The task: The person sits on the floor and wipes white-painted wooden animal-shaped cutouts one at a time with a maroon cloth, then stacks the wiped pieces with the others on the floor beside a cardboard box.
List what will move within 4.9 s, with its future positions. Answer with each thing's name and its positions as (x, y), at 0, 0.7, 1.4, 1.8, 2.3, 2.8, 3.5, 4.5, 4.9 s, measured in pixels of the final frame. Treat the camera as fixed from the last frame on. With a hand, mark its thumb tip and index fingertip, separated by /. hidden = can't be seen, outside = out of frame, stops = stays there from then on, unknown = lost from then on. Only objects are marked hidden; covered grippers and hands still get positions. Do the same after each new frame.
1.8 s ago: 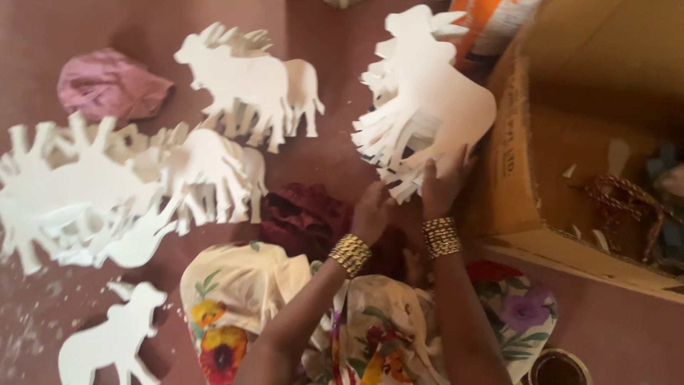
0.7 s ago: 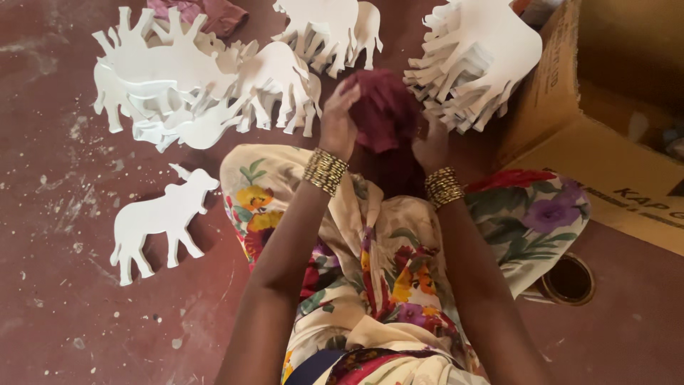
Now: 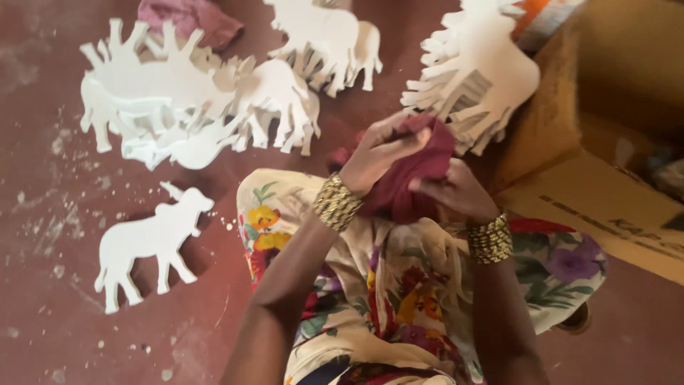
maroon cloth: (415, 171) (456, 167) (445, 172) (376, 175) (375, 174) (383, 171) (406, 151) (426, 172) (419, 186)
white wooden cow cutout: (318, 28) (318, 28) (318, 28) (318, 28) (320, 35) (336, 28) (372, 183) (354, 213) (301, 247)
left hand: (418, 133)/(425, 120) (425, 219)/(428, 206) (383, 145)/(389, 140) (371, 148)/(375, 140) (357, 141)/(363, 144) (357, 138)/(369, 143) (329, 145)/(375, 146) (305, 153)/(360, 162) (226, 216)/(295, 217)
right hand: (414, 179)/(413, 158) (478, 140)/(473, 132) (477, 152)/(468, 140) (375, 155)/(371, 141) (347, 40)/(365, 37) (384, 31)/(389, 35) (448, 163)/(442, 154) (431, 162)/(417, 157) (436, 159)/(434, 156)

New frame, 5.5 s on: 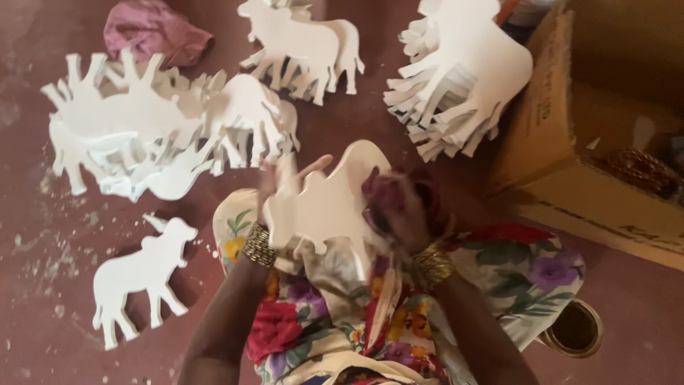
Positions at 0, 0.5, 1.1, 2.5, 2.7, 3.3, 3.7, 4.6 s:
maroon cloth: (398, 200) (398, 204) (397, 199) (358, 179) (372, 196) (394, 170) (397, 163) (402, 141)
white wooden cow cutout: (331, 203) (315, 216) (340, 146) (369, 145) (362, 162) (358, 167) (363, 171) (364, 190)
left hand: (276, 174)/(326, 169) (283, 223)/(285, 210) (314, 161)/(311, 145) (343, 138)/(341, 126) (357, 140)/(356, 118) (358, 147)/(348, 124) (368, 149)/(360, 125) (377, 114)/(392, 107)
right hand: (377, 196)/(383, 174) (339, 220)/(340, 209) (400, 201)/(406, 192) (351, 183)/(362, 160) (383, 177)/(393, 164) (399, 154)/(397, 126) (396, 164)/(400, 141) (390, 167)/(401, 135)

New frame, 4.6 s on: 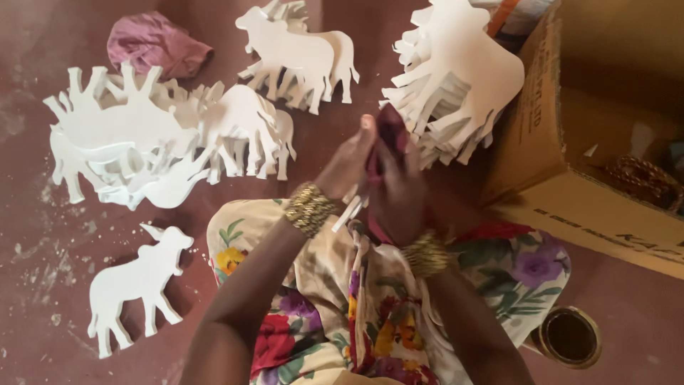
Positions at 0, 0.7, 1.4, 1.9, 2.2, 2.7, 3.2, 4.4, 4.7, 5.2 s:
maroon cloth: (385, 150) (370, 143) (385, 161) (347, 217) (340, 210) (326, 198) stops
white wooden cow cutout: (356, 198) (343, 172) (322, 132) (331, 118) (350, 155) (389, 138) (373, 153) (377, 153) stops
left hand: (369, 123)/(385, 116) (358, 154)/(339, 113) (287, 138)/(261, 98) (285, 125)/(256, 84) (297, 145)/(295, 115) (372, 223)/(372, 216) (360, 246)/(364, 240) (339, 140)/(358, 144) (344, 142)/(365, 146) (340, 146)/(358, 147)
right hand: (383, 175)/(393, 143) (350, 166)/(366, 135) (377, 165)/(391, 131) (332, 247)/(314, 237) (440, 171)/(439, 159) (431, 182)/(420, 184) (403, 181)/(405, 178) (436, 149)/(453, 134) (466, 92)/(498, 41) (470, 101)/(498, 47)

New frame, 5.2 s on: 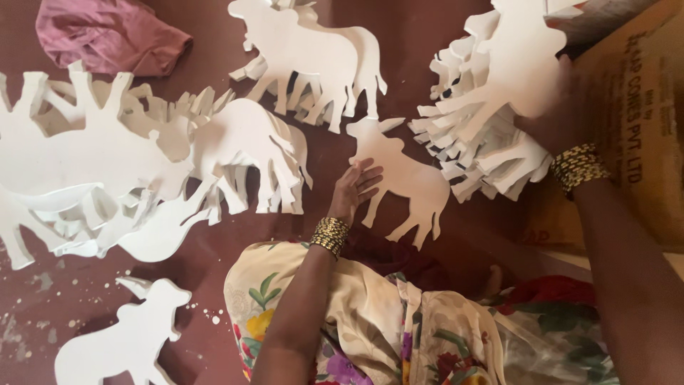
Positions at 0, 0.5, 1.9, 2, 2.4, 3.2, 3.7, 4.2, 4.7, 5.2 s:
white wooden cow cutout: (526, 75) (401, 171) (403, 181) (403, 181) hidden hidden hidden hidden hidden hidden
white wooden cow cutout: hidden (532, 90) (509, 95) (478, 129) (395, 178) (398, 182) (398, 182) hidden hidden hidden
white wooden cow cutout: hidden hidden hidden hidden (513, 95) (510, 87) (456, 140) (399, 169) (401, 174) (401, 174)
stack of white cow cutouts: (486, 128) (486, 128) (486, 128) (486, 128) (486, 128) (486, 128) (486, 128) (486, 128) (486, 128) (498, 110)
left hand: (357, 165)/(372, 161) (320, 152)/(341, 153) (344, 150)/(353, 147) (334, 148)/(347, 146) (321, 151)/(335, 148) (342, 158)/(349, 154) (334, 151)/(346, 148) (352, 155)/(347, 150) (356, 169)/(347, 159) (346, 172)/(339, 164)
right hand: (505, 118)/(543, 59) (407, 207)/(422, 154) (489, 143)/(537, 75) (464, 166)/(499, 108) (399, 208)/(401, 161) (492, 133)/(533, 57) (452, 176)/(485, 122) (396, 191)/(418, 143) (492, 172)/(478, 168) (480, 174)/(477, 163)

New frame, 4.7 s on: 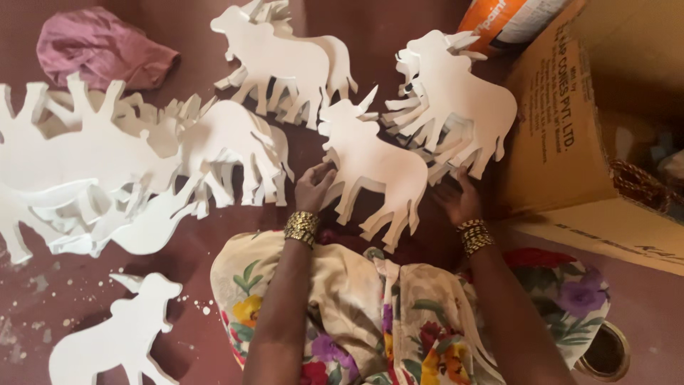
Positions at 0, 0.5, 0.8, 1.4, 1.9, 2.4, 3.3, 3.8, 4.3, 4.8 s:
white wooden cow cutout: (374, 160) (374, 160) (374, 160) (374, 160) (387, 162) (389, 158) (384, 153) (375, 159) (391, 146) (412, 129)
stack of white cow cutouts: (462, 102) (464, 97) (465, 86) (459, 75) stops
left hand: (337, 165)/(329, 157) (328, 169)/(321, 164) (324, 175)/(318, 171) (330, 177)/(311, 179) (348, 177)/(342, 173) (347, 175)/(345, 170) (351, 181)/(344, 177) (333, 179)/(334, 190) (348, 179)/(346, 182) (375, 160)/(374, 158)
right hand: (461, 159)/(451, 159) (453, 164)/(451, 155) (438, 159)/(445, 138) (438, 159)/(428, 181) (433, 168)/(425, 165) (422, 181)/(423, 173) (415, 178)/(408, 185) (405, 195)/(399, 193) (419, 186)/(427, 171) (441, 172)/(457, 160)

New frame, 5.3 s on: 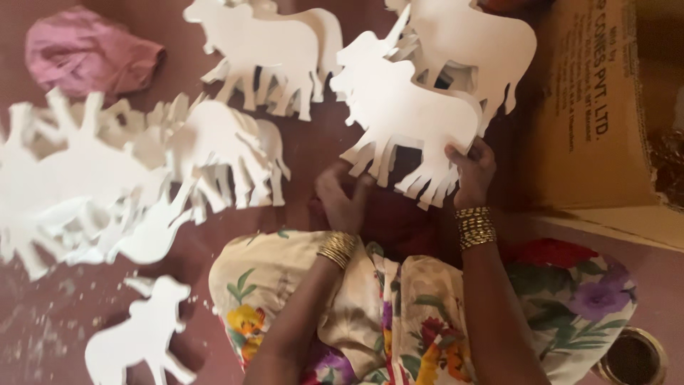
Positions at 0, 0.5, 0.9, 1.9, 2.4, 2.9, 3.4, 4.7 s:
white wooden cow cutout: (415, 110) (410, 113) (399, 124) stops
white wooden cow cutout: (264, 41) (264, 41) (264, 41) (264, 41) (273, 41) (271, 46) (306, 38) (219, 190)
left hand: (375, 178)/(343, 161) (359, 240)/(363, 232) (386, 200)/(389, 193) (250, 157)/(251, 154) (294, 144)/(280, 131) (292, 148)/(283, 136) (270, 149)/(275, 135) (152, 218)/(163, 177)
right hand: (446, 146)/(461, 135) (442, 134)/(443, 130) (392, 197)/(403, 171) (282, 163)/(285, 145) (315, 78)/(327, 63) (304, 51)/(312, 50) (384, 63)/(388, 53) (458, 178)/(453, 174)

